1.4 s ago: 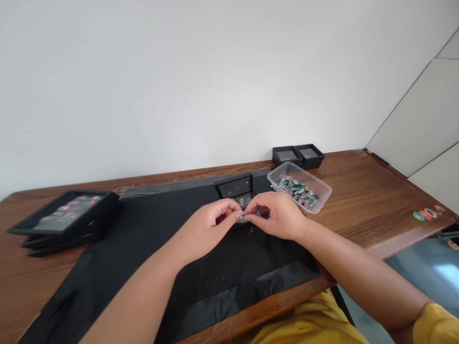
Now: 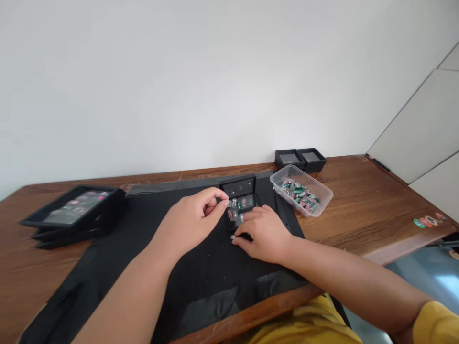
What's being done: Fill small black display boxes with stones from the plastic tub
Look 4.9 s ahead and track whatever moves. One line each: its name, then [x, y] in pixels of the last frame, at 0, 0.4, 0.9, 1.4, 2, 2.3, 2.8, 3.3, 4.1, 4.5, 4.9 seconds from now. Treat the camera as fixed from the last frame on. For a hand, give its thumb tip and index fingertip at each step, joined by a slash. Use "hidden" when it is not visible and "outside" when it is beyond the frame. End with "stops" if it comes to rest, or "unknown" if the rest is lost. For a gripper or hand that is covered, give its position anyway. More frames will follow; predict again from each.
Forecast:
pale pink glittery stone: [233, 238] [232, 247] [236, 251] [235, 247] hidden hidden hidden [246, 217] [255, 220] stops
left hand: [227, 202]/[224, 207] [231, 207]/[231, 210] [237, 210]/[239, 211] [235, 208]/[237, 209] [234, 209]/[237, 209] [234, 209]/[237, 210] [236, 211]/[238, 212] [242, 216]/[256, 205] [254, 218]/[260, 213] [258, 219]/[261, 219] [256, 218]/[259, 215]
right hand: [232, 242]/[238, 239] [229, 252]/[232, 245] [234, 254]/[233, 252] [233, 252]/[233, 246] [236, 255]/[237, 252] [238, 256]/[240, 256] [235, 255]/[233, 256] [246, 215]/[247, 214] [251, 221]/[244, 223] [253, 221]/[250, 218] [250, 222]/[250, 212]

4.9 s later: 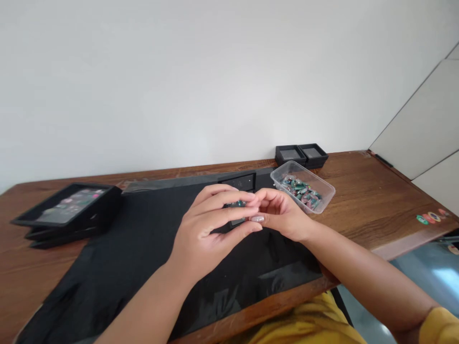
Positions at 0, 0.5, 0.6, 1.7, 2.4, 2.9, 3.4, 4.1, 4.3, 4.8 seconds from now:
pale pink glittery stone: [257, 219] [252, 212] [251, 212] [257, 198] [245, 206] [249, 208] [248, 209] stops
left hand: [257, 215]/[260, 212] [252, 211]/[254, 210] [252, 211]/[253, 211] [214, 200]/[217, 187] [230, 205]/[222, 207] [229, 217]/[222, 217] [230, 218]/[223, 218] [230, 216]/[227, 213] stops
right hand: [251, 220]/[250, 209] [249, 209]/[256, 208] [251, 204]/[257, 206] [255, 191]/[261, 200] [245, 205]/[248, 208] [250, 207]/[250, 208] [249, 213]/[250, 214] [247, 211]/[247, 209] [245, 214]/[249, 213] [267, 211]/[265, 208]

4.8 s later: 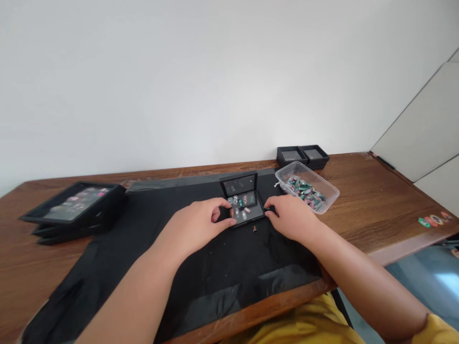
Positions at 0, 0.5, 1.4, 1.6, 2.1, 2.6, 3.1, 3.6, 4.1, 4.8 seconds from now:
small green stone: hidden [269, 211] [272, 213] [271, 211] [267, 207] [263, 202] [253, 209] [253, 209] [253, 208] hidden
right hand: [269, 211]/[266, 209] [271, 213]/[266, 207] [274, 212]/[276, 212] [274, 215]/[274, 215] [277, 214]/[273, 212] [266, 206]/[261, 201] [255, 208]/[250, 210] [259, 208]/[251, 204] [256, 211]/[250, 206] [252, 208]/[248, 205]

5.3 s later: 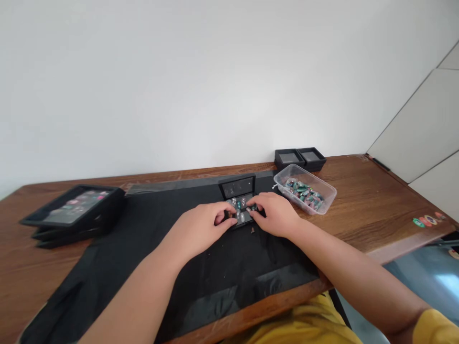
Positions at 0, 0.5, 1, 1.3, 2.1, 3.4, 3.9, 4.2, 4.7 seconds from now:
left hand: [233, 219]/[232, 220] [238, 217]/[232, 217] [240, 216]/[241, 212] [239, 216]/[238, 220] [239, 215]/[242, 215] [233, 208]/[232, 208] [230, 208]/[228, 207] [230, 215]/[231, 215] [232, 218]/[231, 215]
right hand: [252, 211]/[247, 207] [249, 214]/[252, 214] [247, 214]/[252, 216] [247, 213]/[251, 217] [247, 211]/[251, 215] [256, 211]/[255, 208] [255, 212]/[253, 208] [255, 212]/[252, 208] [254, 212]/[252, 204]

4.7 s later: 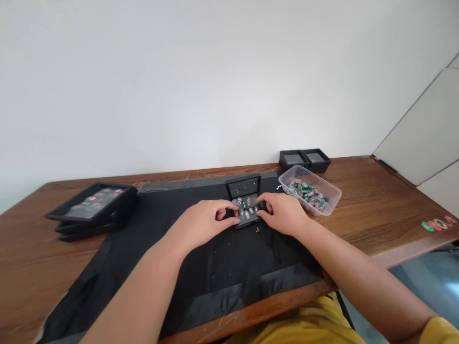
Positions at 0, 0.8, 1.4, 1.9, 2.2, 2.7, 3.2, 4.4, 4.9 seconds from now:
left hand: [237, 217]/[236, 214] [236, 204]/[224, 216] [226, 191]/[203, 208] [233, 200]/[231, 206] [235, 203]/[235, 206] [237, 203]/[236, 207] [242, 207]/[243, 205] [233, 196]/[224, 199] [233, 193]/[228, 187]
right hand: [259, 212]/[257, 204] [261, 208]/[256, 205] [261, 207]/[255, 205] [260, 209]/[254, 207] [259, 209]/[254, 208] [257, 206]/[254, 207] [250, 196]/[251, 208] [244, 202]/[250, 207] [254, 192]/[260, 206]

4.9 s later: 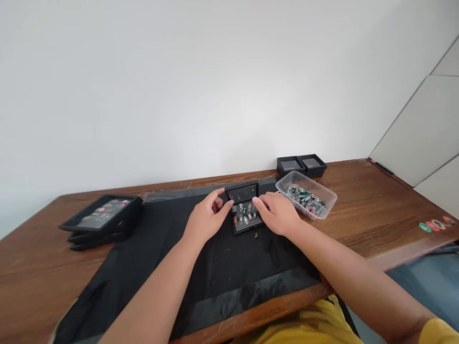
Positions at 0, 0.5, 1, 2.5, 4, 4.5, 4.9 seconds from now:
left hand: [232, 200]/[227, 194] [230, 197]/[230, 195] [228, 198]/[231, 192] [229, 198]/[232, 195] [233, 212]/[232, 197] [237, 217]/[232, 199] [238, 217]/[233, 199]
right hand: [252, 198]/[259, 212] [252, 206]/[254, 206] [256, 206]/[250, 206] [255, 207]/[249, 203] [250, 215]/[250, 213] [249, 219]/[248, 216] [244, 222]/[246, 216]

